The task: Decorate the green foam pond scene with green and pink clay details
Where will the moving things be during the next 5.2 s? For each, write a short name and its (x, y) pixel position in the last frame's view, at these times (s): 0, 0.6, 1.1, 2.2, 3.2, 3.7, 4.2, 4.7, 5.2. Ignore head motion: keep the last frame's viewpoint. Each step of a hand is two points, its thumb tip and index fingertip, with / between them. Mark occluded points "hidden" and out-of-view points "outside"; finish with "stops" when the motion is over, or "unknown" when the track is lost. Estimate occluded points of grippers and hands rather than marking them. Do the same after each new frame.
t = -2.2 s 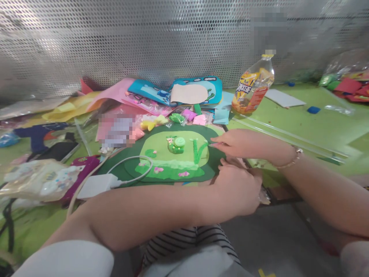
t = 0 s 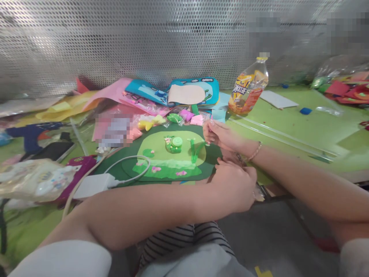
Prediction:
pink clay sculpting tool: (209, 131) (209, 131) (208, 131) (214, 126) (213, 137) (215, 130) stops
right hand: (208, 121)/(210, 135) (208, 120)/(208, 134) (206, 122)/(208, 136) (211, 117)/(212, 133) (210, 136)/(210, 143) (209, 122)/(213, 134) (208, 128)/(213, 137) stops

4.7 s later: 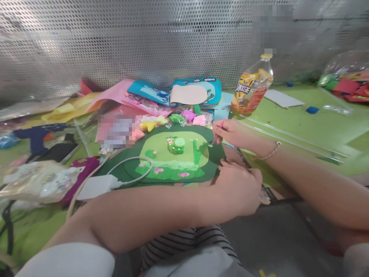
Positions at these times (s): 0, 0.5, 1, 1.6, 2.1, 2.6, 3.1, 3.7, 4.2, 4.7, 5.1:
pink clay sculpting tool: (219, 131) (220, 130) (218, 129) (216, 133) (214, 134) (213, 135) (210, 138) (210, 136) (218, 124) (216, 130) (214, 133)
right hand: (212, 129)/(217, 138) (213, 127)/(218, 136) (211, 129)/(213, 137) (207, 134)/(212, 144) (206, 136)/(207, 143) (205, 139)/(205, 144) (205, 140)/(201, 142) (205, 135)/(202, 140) (212, 129)/(216, 139) (220, 142)/(223, 151) (215, 142)/(214, 150)

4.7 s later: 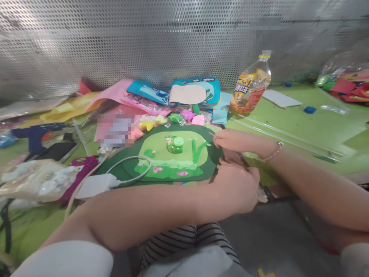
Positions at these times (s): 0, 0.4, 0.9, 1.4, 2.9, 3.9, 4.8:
pink clay sculpting tool: (214, 129) (213, 133) (213, 133) (215, 143) (213, 143) (216, 132) (216, 131)
right hand: (219, 141)/(222, 151) (214, 141)/(213, 150) (215, 139)/(215, 147) (218, 147)/(221, 153) (216, 146)/(218, 151) (209, 126)/(214, 137) (209, 127)/(213, 140)

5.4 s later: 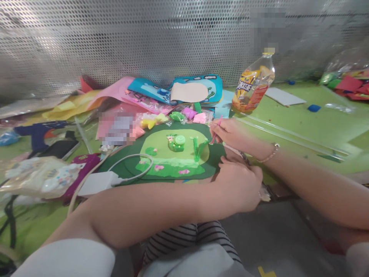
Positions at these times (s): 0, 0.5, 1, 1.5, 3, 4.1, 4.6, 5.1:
pink clay sculpting tool: (217, 129) (215, 130) (215, 130) (216, 130) (217, 131) (217, 131) (224, 124) (220, 129)
right hand: (209, 125)/(216, 140) (208, 127)/(214, 140) (208, 127)/(216, 141) (208, 128)/(215, 140) (209, 128)/(216, 140) (208, 127)/(216, 138) (216, 116)/(221, 131) (213, 123)/(218, 135)

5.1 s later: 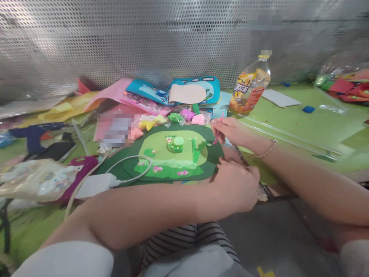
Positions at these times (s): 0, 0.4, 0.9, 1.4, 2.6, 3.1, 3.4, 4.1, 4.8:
pink clay sculpting tool: (218, 130) (219, 129) (217, 130) (216, 133) (215, 120) (219, 117) (230, 107) (228, 111) (227, 111)
bag of light green clay: (262, 194) (262, 194) (262, 194) (262, 194) (262, 193) (287, 193) (237, 129) (153, 100) (149, 114)
left hand: (249, 189)/(242, 170) (249, 189)/(242, 170) (249, 189)/(241, 170) (251, 189)/(242, 171) (259, 189)/(249, 173) (301, 206)/(274, 177) (237, 120)/(229, 128) (165, 92)/(161, 91) (164, 109)/(161, 109)
right hand: (212, 124)/(216, 136) (210, 122)/(216, 135) (209, 125)/(214, 137) (209, 125)/(213, 137) (215, 117)/(213, 121) (219, 116)/(216, 120) (226, 110)/(224, 114) stops

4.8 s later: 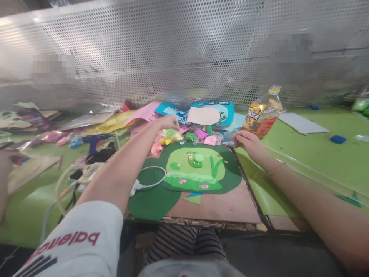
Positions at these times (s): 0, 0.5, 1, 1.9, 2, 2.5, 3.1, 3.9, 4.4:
bag of light green clay: (170, 132) (177, 130) stops
bag of salmon pink clay: (156, 148) (156, 148) (156, 151) (198, 152) (198, 154) (202, 165) (200, 169) (208, 162) (210, 157)
left hand: (181, 129)/(179, 128) (180, 124)/(178, 120) (168, 139)/(165, 135) (192, 157)/(197, 148) (191, 159)/(197, 151) (201, 174)/(202, 161) (206, 176)/(205, 164) (186, 159)/(190, 150) (197, 159)/(194, 139)
right hand: (234, 137)/(232, 139) (233, 137)/(232, 139) (232, 138)/(231, 140) (221, 150)/(210, 150) (222, 150)/(211, 150) (215, 161)/(209, 165) (215, 167)/(212, 175) (216, 162)/(219, 163) (217, 158)/(218, 157)

